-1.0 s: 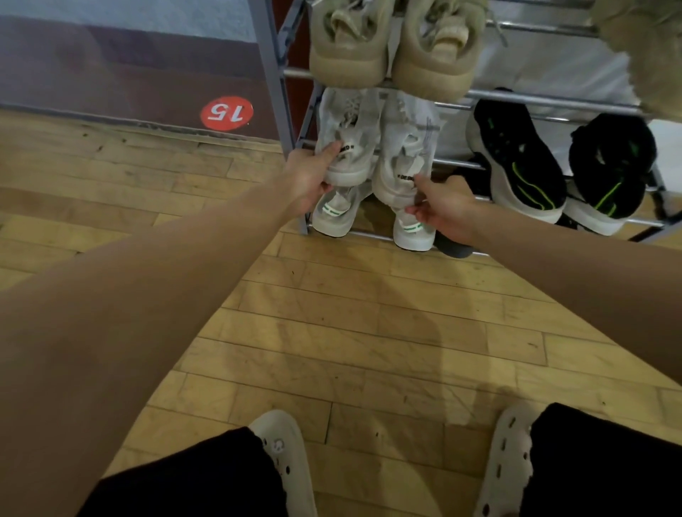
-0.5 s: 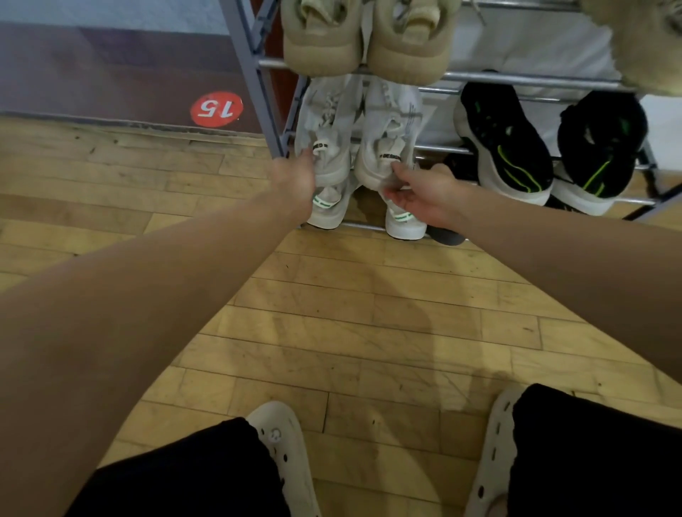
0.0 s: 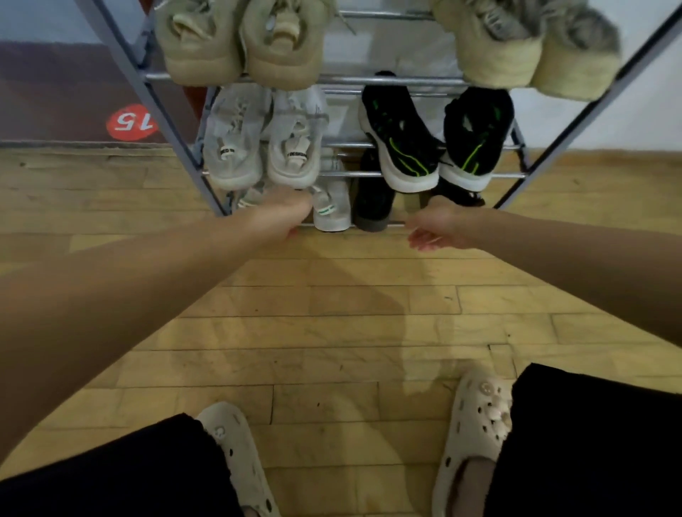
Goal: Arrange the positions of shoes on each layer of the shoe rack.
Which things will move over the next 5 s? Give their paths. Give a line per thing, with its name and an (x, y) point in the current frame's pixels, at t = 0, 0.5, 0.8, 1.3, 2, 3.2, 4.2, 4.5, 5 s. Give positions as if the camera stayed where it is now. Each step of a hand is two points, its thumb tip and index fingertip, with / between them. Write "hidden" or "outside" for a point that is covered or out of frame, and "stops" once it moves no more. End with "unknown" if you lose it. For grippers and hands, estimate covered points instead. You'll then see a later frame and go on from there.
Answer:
black sneaker with green stripes: (399, 134) (399, 134) (400, 134) (432, 132) stops
black sneaker with green stripes: (475, 136) (475, 136) (475, 136) (489, 137) stops
all-black shoe: (373, 194) (373, 194) (373, 194) (373, 194) (373, 194) (379, 184) (410, 194) stops
left hand: (300, 198)/(302, 206) (425, 158)/(395, 176) (413, 171)/(396, 172) (432, 166)/(420, 168) (399, 218)/(393, 198) (380, 223)/(371, 209) (412, 225)/(416, 216) (340, 219)/(332, 217) (252, 204)/(238, 210)
right hand: (405, 226)/(410, 230) (485, 157)/(480, 183) (471, 168)/(469, 169) (520, 179)/(519, 173) (461, 238)/(473, 218) (465, 233)/(467, 207) (452, 247)/(463, 214) (392, 251)/(398, 236) (333, 199)/(346, 207)

